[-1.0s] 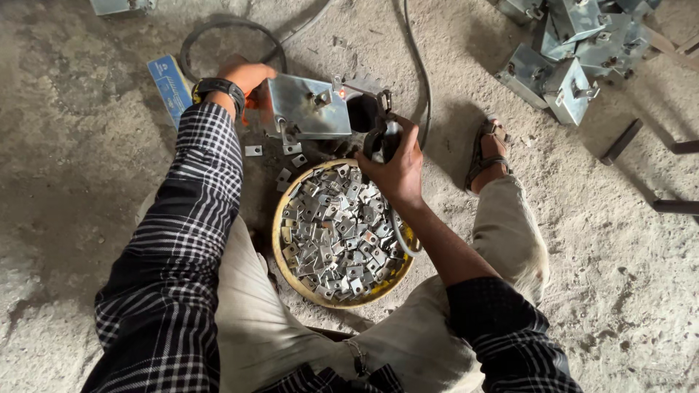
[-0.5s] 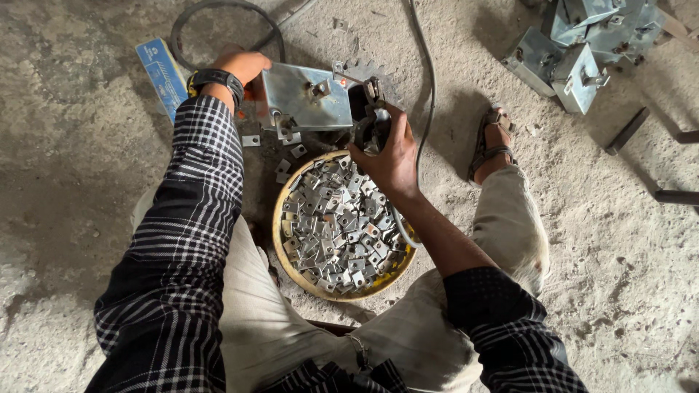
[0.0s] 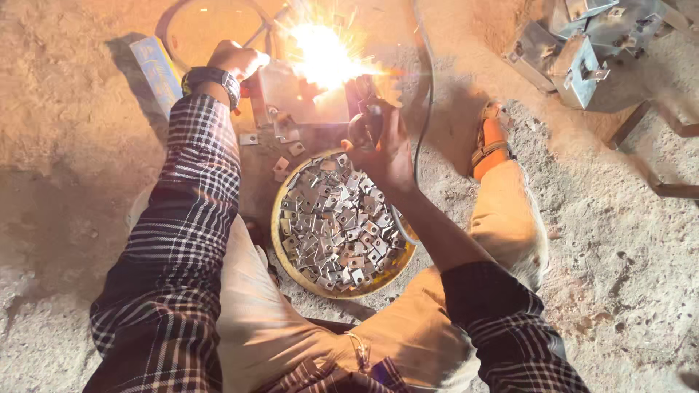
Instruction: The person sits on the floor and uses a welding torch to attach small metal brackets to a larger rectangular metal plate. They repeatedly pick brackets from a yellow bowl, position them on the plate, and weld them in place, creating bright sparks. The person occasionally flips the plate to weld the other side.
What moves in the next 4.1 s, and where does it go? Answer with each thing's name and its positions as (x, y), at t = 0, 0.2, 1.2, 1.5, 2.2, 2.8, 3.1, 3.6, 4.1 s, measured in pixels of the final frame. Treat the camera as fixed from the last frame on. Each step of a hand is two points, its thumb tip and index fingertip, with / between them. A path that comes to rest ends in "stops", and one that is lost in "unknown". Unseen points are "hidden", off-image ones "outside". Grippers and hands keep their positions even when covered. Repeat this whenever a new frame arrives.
black welding electrode holder: (366, 118) (364, 118) (366, 116) (367, 114) (388, 99) (473, 78) (542, 80) (672, 119) (666, 119)
rectangular metal plate with welded brackets: (303, 94) (303, 92) (303, 93) (302, 92) (302, 91) (300, 84) (317, 90) (428, 36) hidden
left hand: (266, 57)/(250, 63) (267, 55)/(250, 57) (265, 53)/(257, 60) (264, 55)/(249, 61) (265, 54)/(254, 61) (276, 45)/(252, 54) (306, 58)/(281, 56) (439, 39)/outside outside
right hand: (349, 141)/(371, 100) (346, 145)/(372, 101) (344, 139)/(378, 103) (345, 140)/(371, 103) (363, 114)/(398, 87) (445, 73)/(503, 74) (528, 62)/(575, 81) (687, 98)/outside (681, 95)/(695, 130)

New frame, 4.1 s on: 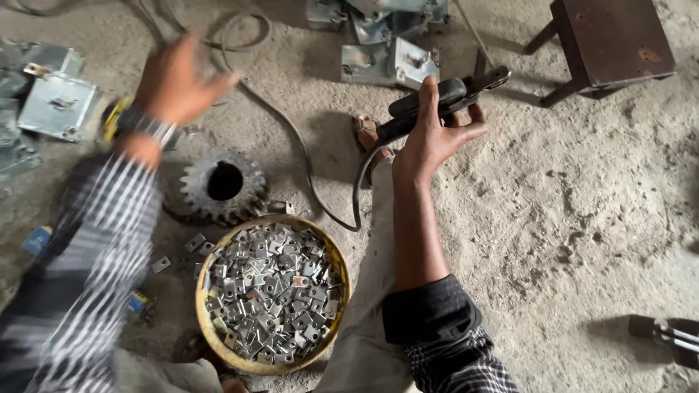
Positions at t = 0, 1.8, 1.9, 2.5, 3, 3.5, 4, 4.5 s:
black welding electrode holder: (439, 103) hidden (338, 170) (327, 161) (349, 169) (335, 175) (321, 181) (307, 187)
rectangular metal plate: hidden outside outside outside (202, 210) (214, 212) (226, 219) (226, 219)
left hand: (235, 77)/(201, 25) outside outside outside (234, 237)/(254, 213) (253, 228)/(246, 210) (268, 286)/(261, 277) (269, 274)/(267, 267)

